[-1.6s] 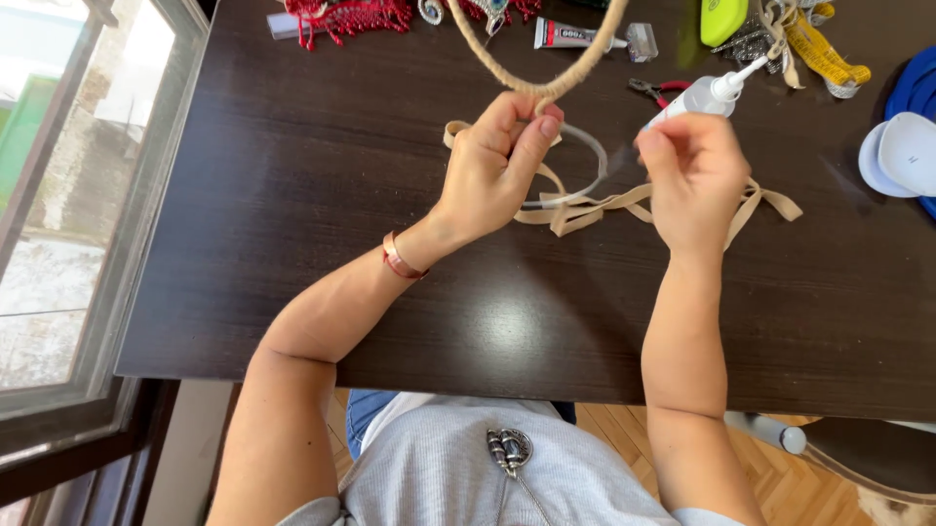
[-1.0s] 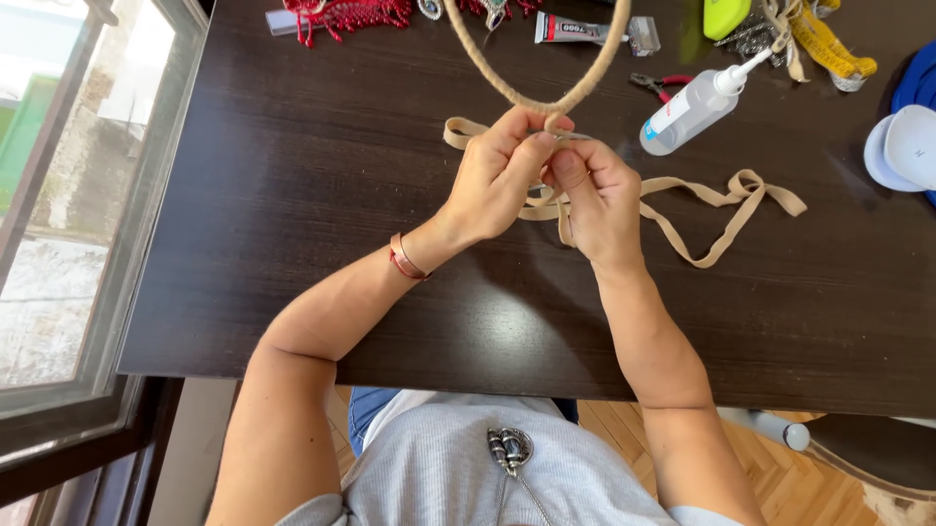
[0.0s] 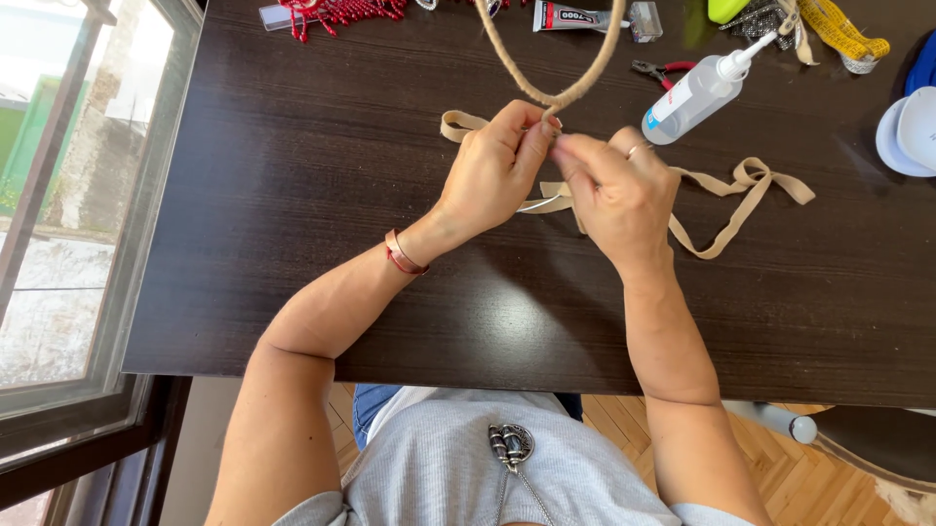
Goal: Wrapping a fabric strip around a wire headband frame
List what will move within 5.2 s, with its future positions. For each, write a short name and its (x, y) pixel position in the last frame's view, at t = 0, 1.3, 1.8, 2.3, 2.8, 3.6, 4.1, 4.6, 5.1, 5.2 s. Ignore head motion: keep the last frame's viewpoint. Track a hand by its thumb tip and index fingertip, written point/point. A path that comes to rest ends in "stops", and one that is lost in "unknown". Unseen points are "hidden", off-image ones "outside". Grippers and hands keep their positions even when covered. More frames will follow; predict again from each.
double-loop wire headband frame, partly wrapped: (551, 113) (561, 134) (560, 121) (563, 137) (519, 94) (540, 117) (558, 140) (404, 6) (527, 107) (535, 108)
beige fabric wrapping strip: (570, 190) (552, 208) (558, 197) (570, 216) (559, 164) (575, 183) (572, 210) (529, 140) (547, 142) (549, 143)
left hand: (540, 127)/(550, 131) (522, 148)/(562, 142) (540, 152)/(557, 136) (546, 164)/(563, 161) (526, 114)/(535, 110) (540, 135)/(550, 134) (562, 173)/(571, 168) (429, 24)/(443, 16) (546, 117)/(561, 110) (550, 121)/(565, 114)
right hand: (562, 146)/(560, 145) (565, 143)/(557, 142) (560, 127)/(568, 131) (549, 143)/(553, 161) (542, 161)/(554, 138) (574, 128)/(573, 132) (555, 139)/(559, 155) (641, 125)/(653, 112) (559, 132)/(558, 98) (562, 131)/(556, 104)

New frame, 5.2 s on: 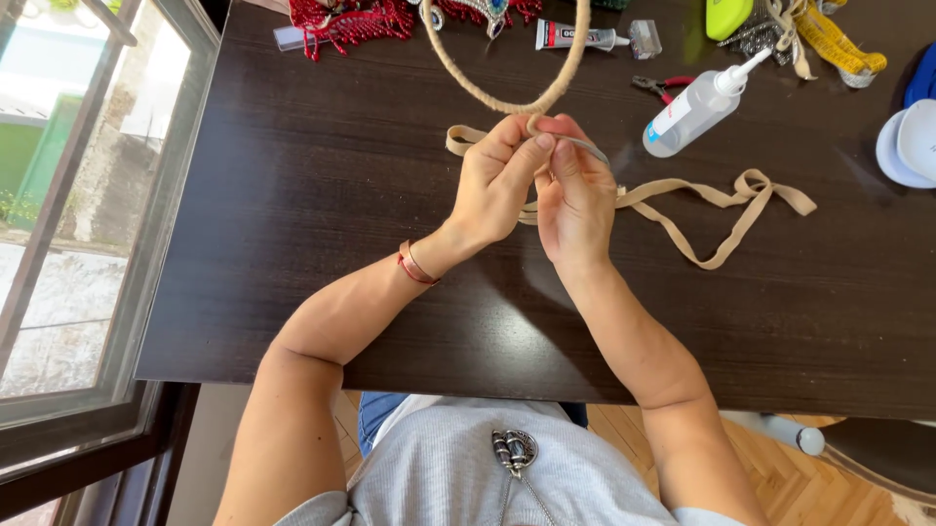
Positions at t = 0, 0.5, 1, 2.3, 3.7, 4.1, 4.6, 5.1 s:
double-loop wire headband frame, partly wrapped: (534, 120) (523, 116) (533, 121) (505, 103) (504, 106) (483, 98) (495, 116) (521, 136)
beige fabric wrapping strip: (548, 153) (549, 159) (568, 169) (551, 152) (560, 213) (522, 140) (529, 170) (564, 205)
left hand: (548, 133)/(563, 126) (533, 132)/(547, 125) (544, 137)/(555, 136) (521, 112)/(534, 115) (542, 123)/(545, 125) (498, 98)/(520, 110) (515, 116)/(534, 127) (547, 154)/(552, 146)
right hand: (561, 142)/(555, 116) (545, 170)/(558, 153) (562, 137)/(567, 138) (526, 152)/(552, 122) (563, 150)/(563, 153) (537, 154)/(553, 139) (535, 133)/(538, 123) (554, 132)/(557, 161)

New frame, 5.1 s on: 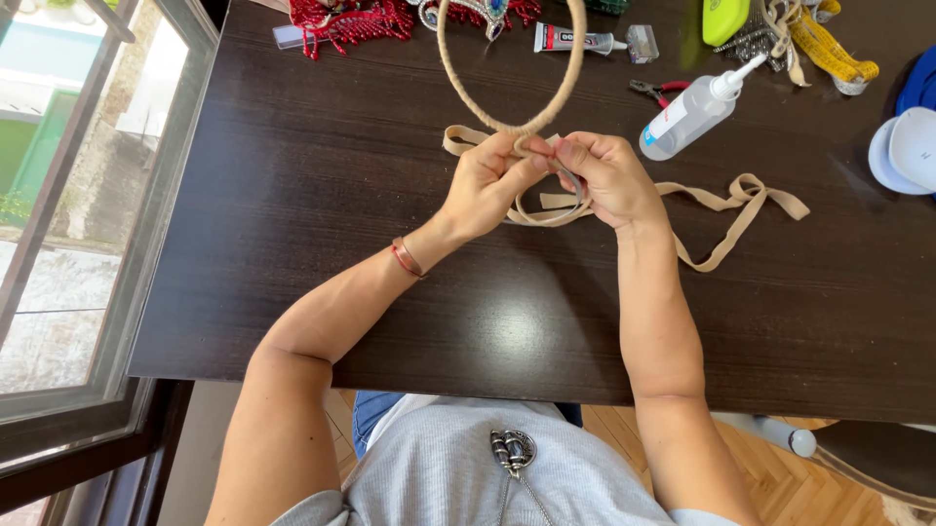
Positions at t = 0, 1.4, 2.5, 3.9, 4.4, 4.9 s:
double-loop wire headband frame, partly wrapped: (521, 140) (480, 125) (510, 144) (493, 136) (500, 151) (517, 147)
beige fabric wrapping strip: (563, 209) (529, 156) (542, 213) (542, 156) (548, 155) (571, 215)
left hand: (546, 158)/(551, 151) (496, 102)/(525, 125) (541, 128)/(529, 187) (516, 123)/(534, 156) (506, 142)/(471, 145) (543, 163)/(554, 129)
right hand: (554, 137)/(557, 166) (513, 173)/(543, 139) (542, 156)/(545, 169) (548, 134)/(543, 148) (555, 131)/(556, 155) (555, 132)/(556, 155)

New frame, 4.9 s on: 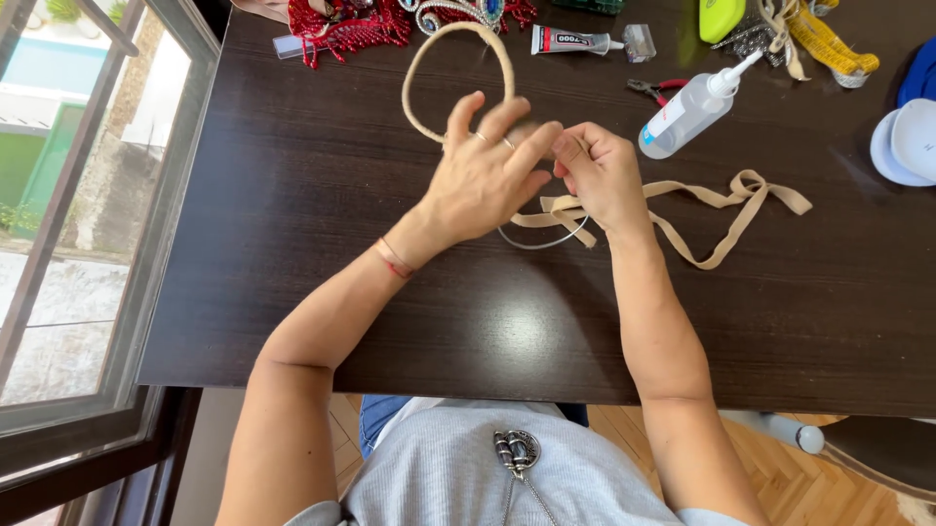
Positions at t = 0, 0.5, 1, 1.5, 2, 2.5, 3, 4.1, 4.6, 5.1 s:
double-loop wire headband frame, partly wrapped: (515, 150) (502, 153) (499, 161) (492, 159) (489, 161) (493, 168) (486, 154) (480, 154) (475, 156) (489, 161)
beige fabric wrapping strip: (570, 216) (569, 219) (578, 218) (545, 203) (553, 240) (583, 231) (586, 135) (584, 192) (546, 177) (565, 186)
left hand: (541, 166)/(550, 132) (540, 173)/(540, 154) (533, 170)/(535, 157) (528, 160)/(527, 147) (524, 168)/(519, 161) (528, 184)/(540, 173) (519, 162)/(530, 149) (515, 163)/(531, 147) (509, 152)/(523, 140) (526, 175)/(514, 180)
right hand: (553, 135)/(554, 157) (547, 141)/(545, 164) (538, 156)/(544, 164) (520, 190)/(550, 165) (539, 163)/(541, 164) (550, 150)/(555, 147) (512, 186)/(542, 153) (569, 142)/(585, 142) (535, 169)/(543, 147) (547, 153)/(550, 158)

